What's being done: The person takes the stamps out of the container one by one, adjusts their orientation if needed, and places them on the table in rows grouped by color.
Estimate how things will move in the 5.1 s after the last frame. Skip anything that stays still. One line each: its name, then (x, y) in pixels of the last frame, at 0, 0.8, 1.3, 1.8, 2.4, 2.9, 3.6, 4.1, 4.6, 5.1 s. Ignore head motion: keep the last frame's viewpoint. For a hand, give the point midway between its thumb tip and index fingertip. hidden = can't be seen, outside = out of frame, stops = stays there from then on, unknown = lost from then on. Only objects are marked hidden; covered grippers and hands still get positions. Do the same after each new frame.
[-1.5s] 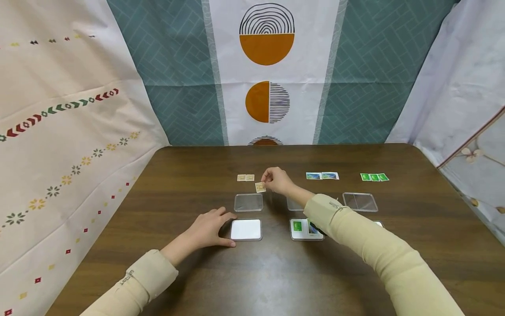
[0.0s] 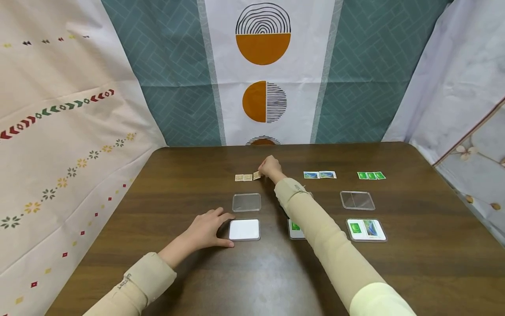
left hand: (231, 233) (232, 233) (232, 233) (232, 233) (232, 233) (232, 233) (234, 228) (240, 219) (257, 214) (277, 219)
right hand: (258, 172) (257, 176) (259, 172) (263, 170) (268, 170) (270, 172) (277, 183) (284, 187) (296, 188) (308, 197)

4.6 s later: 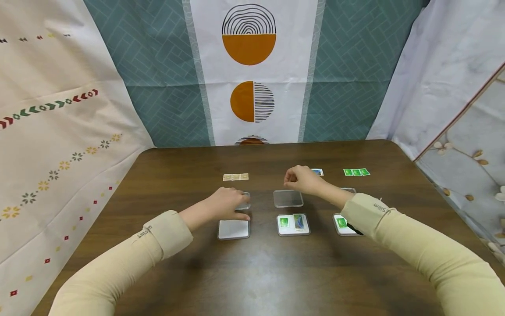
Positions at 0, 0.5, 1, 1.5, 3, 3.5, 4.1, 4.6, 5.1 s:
left hand: (246, 213) (265, 217) (277, 218) (281, 226) stops
right hand: (284, 186) (295, 194) (300, 201) (295, 209) (286, 221) (285, 222) (285, 221) (287, 220) (287, 217)

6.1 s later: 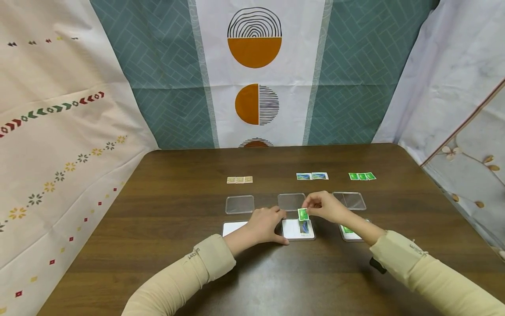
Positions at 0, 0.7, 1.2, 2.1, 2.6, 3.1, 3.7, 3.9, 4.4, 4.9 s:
small green stamp: (303, 214) (318, 200) (330, 189) (340, 171) (345, 174) stops
right hand: (304, 211) (320, 198) (330, 187) (342, 169) (346, 170) stops

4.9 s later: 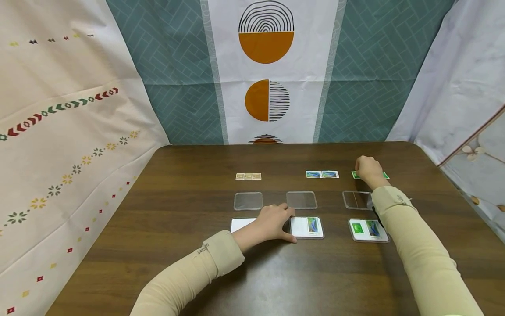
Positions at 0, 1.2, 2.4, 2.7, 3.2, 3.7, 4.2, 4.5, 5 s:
right hand: (358, 172) (365, 171) (358, 175) (356, 179) (348, 188) (328, 205) (318, 219) (318, 223) (314, 224)

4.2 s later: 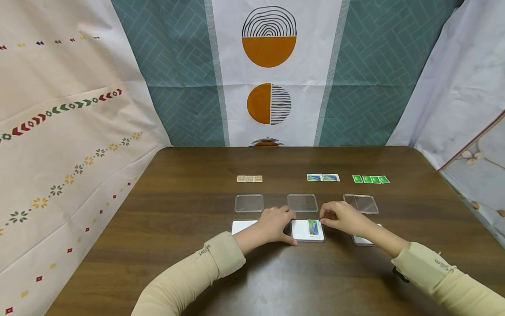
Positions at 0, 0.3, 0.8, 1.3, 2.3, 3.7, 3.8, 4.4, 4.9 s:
blue landscape stamp: (313, 227) (313, 227) (313, 227) (314, 227) (313, 229) (315, 222) (314, 221) (315, 221) (321, 215)
right hand: (319, 222) (319, 225) (315, 226) (315, 227) (316, 224) (314, 215) (314, 215) (314, 215) (314, 211)

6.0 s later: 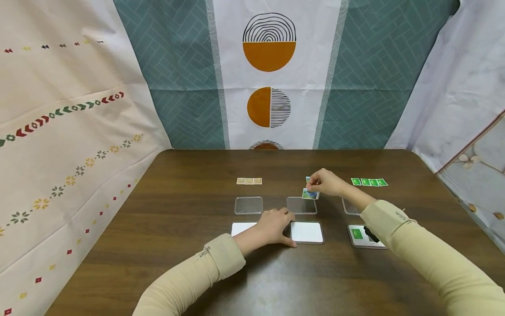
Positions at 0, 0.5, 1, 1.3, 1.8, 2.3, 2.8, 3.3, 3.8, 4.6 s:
blue landscape stamp: (311, 194) (306, 185) (301, 180) stops
right hand: (306, 191) (301, 181) (297, 177) (295, 177) (293, 176) (294, 175) (293, 175) (297, 173) (303, 174) (313, 173)

